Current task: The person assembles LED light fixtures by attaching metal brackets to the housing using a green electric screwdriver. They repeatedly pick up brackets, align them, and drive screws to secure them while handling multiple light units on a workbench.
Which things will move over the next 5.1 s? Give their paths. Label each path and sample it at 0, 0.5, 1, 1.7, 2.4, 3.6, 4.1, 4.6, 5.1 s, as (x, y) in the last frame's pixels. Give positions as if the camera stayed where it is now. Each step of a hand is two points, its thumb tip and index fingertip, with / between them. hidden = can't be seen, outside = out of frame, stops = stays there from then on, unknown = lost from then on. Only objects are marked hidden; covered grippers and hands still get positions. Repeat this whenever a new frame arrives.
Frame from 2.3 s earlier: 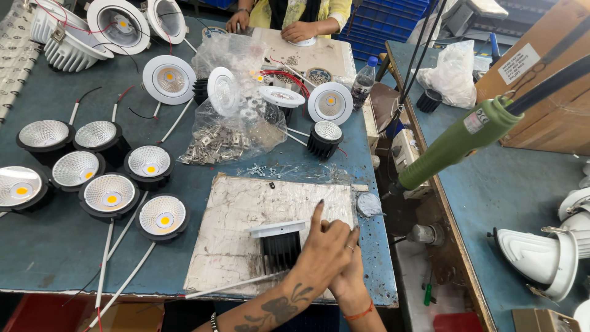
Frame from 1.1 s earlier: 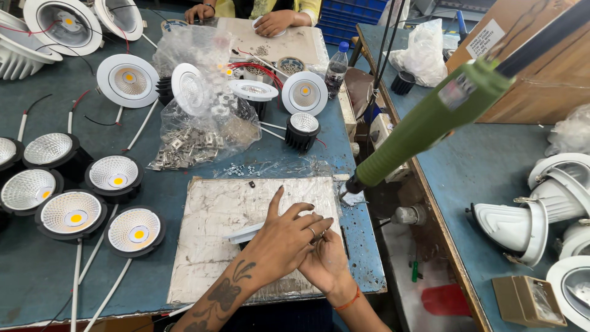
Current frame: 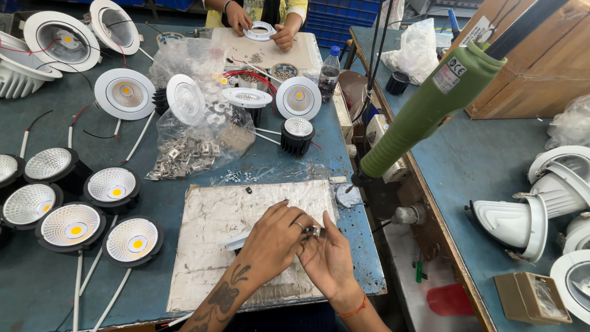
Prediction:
black finned LED downlight with white rim: (237, 244) (237, 244) (237, 244) (237, 244) (237, 244) (237, 244) (237, 244) (241, 240) (232, 262)
metal spring clip bracket: (313, 231) (303, 223) (312, 221) (288, 215) (287, 197) (226, 208) (218, 212) stops
left hand: (301, 239)/(310, 225) (300, 235)/(300, 215) (294, 241)/(305, 219) (279, 210)/(283, 206) (282, 213)/(282, 201) (212, 206)/(216, 199) (204, 210)/(206, 201) (277, 254)/(225, 221) (214, 272)/(221, 231)
right hand: (328, 212)/(306, 217) (313, 222)/(300, 208) (310, 226)/(305, 208) (301, 212)/(300, 203) (295, 203)/(295, 190) (299, 183)/(292, 175) (306, 219)/(299, 213) (298, 227)/(291, 222) (272, 265)/(271, 227)

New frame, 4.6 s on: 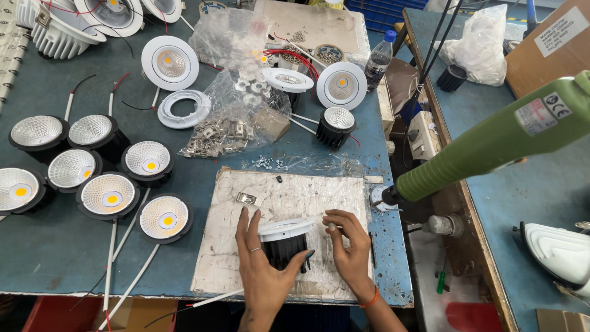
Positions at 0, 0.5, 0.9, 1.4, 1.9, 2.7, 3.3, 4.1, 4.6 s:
black finned LED downlight with white rim: (285, 244) (268, 258) (274, 262) (276, 260) (285, 255) stops
metal spring clip bracket: (246, 198) (246, 198) (246, 198) (246, 198) (246, 198) (246, 198) (246, 198) (258, 199) (280, 218)
small screw: hidden hidden hidden hidden hidden hidden (304, 202) (322, 216) (300, 230)
left hand: (309, 251)/(260, 210) (245, 263)/(253, 219) (248, 257)/(272, 229) (252, 255)/(273, 232) (301, 275)/(271, 233) (285, 248)/(276, 225) (233, 215)/(234, 195) (251, 211)/(252, 195) (276, 233)/(273, 200)
right hand: (332, 225)/(325, 218) (304, 264)/(306, 223) (299, 253)/(296, 235) (300, 254)/(299, 233) (302, 249)/(296, 230) (283, 200)/(281, 192) (308, 208)/(306, 200) (325, 217)/(325, 211) (304, 232)/(303, 225)

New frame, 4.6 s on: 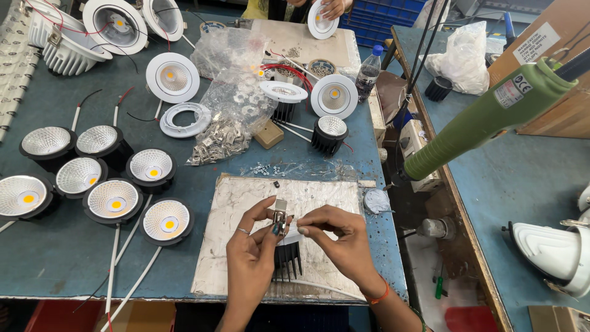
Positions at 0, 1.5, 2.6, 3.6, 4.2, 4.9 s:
metal spring clip bracket: (279, 217) (283, 248) (278, 246) (278, 231) (298, 234) (300, 232)
left hand: (276, 231)/(272, 200) (284, 265)/(279, 238) (283, 259)/(277, 224) (279, 245)/(271, 207) (296, 250)/(298, 211) (301, 247)/(304, 209)
right hand: (302, 229)/(300, 223) (325, 229)/(318, 225) (281, 234)/(282, 230) (282, 222)/(283, 219) (311, 232)/(306, 224) (305, 227)/(304, 224)

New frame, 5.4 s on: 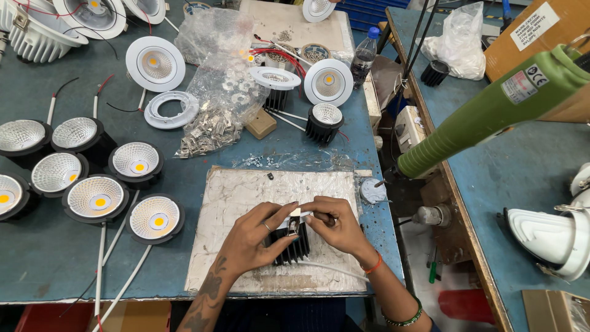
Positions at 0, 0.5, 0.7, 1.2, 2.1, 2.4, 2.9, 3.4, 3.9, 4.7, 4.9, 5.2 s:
metal spring clip bracket: (294, 222) (288, 223) (288, 215) (288, 207) stops
green electric screwdriver: (487, 115) (487, 115) (487, 115) (487, 115) (487, 115) (487, 115) (487, 115) (487, 115) (487, 115) (487, 115) (476, 113) (472, 116)
small screw: hidden hidden hidden hidden (317, 208) (333, 204) (337, 208) (311, 205) (308, 207) (368, 186) (364, 187) (355, 192)
left hand: (294, 241)/(296, 203) (293, 238)/(287, 198) (291, 231)/(287, 191) (289, 226)/(287, 182) stops
right hand: (306, 219)/(300, 211) (301, 217)/(296, 212) (301, 212)/(297, 206) (306, 209)/(302, 202) (320, 211)/(316, 205) (337, 207)/(333, 199) (339, 213)/(338, 203) (314, 211)/(311, 199) (309, 208)/(306, 200) (369, 193)/(369, 182) (364, 195)/(365, 184) (357, 197)/(358, 185)

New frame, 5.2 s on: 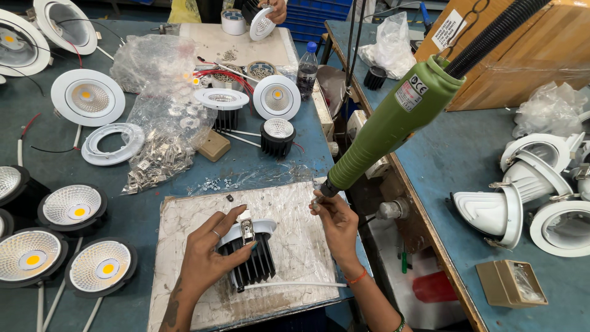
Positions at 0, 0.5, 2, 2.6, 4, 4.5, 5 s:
metal spring clip bracket: (247, 228) (246, 228) (241, 228) (241, 226) (244, 231) (243, 233) (236, 233)
green electric screwdriver: (391, 125) (406, 120) (317, 145) (270, 154) (237, 142) (249, 142) (252, 167)
small screw: (313, 202) (320, 203) (223, 237) hidden hidden hidden hidden
right hand: (316, 206)/(315, 194) (321, 210)/(322, 196) (374, 161)/(285, 164) (339, 164)/(261, 165) (292, 157)/(234, 164) (305, 171)/(236, 168) (303, 176)/(244, 166)

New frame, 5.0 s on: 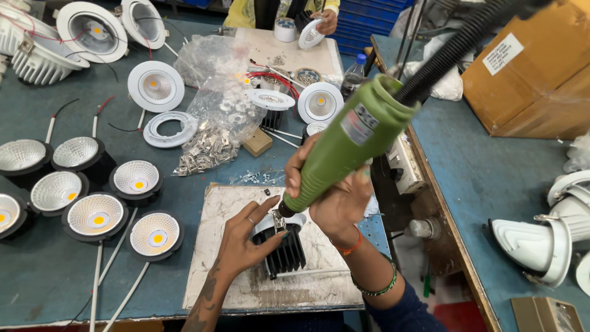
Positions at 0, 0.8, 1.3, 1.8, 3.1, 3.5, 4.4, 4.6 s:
black finned LED downlight with white rim: (282, 247) (283, 245) (281, 245) (279, 234) (293, 263) stops
metal spring clip bracket: (278, 221) (282, 217) (281, 217) (279, 208) (296, 246) stops
green electric screwdriver: (348, 146) (339, 136) (344, 131) (354, 121) (444, 185) (429, 182) stops
left hand: (283, 235)/(277, 193) (285, 231)/(278, 193) (285, 231)/(278, 191) (284, 225)/(277, 185) (300, 259)/(295, 221) stops
right hand: (366, 169)/(305, 155) (372, 164)/(300, 159) (367, 153)/(302, 157) (378, 137)/(306, 150) (486, 200)/(404, 186) (467, 193)/(394, 183) (470, 192)/(396, 183) (473, 192)/(401, 180)

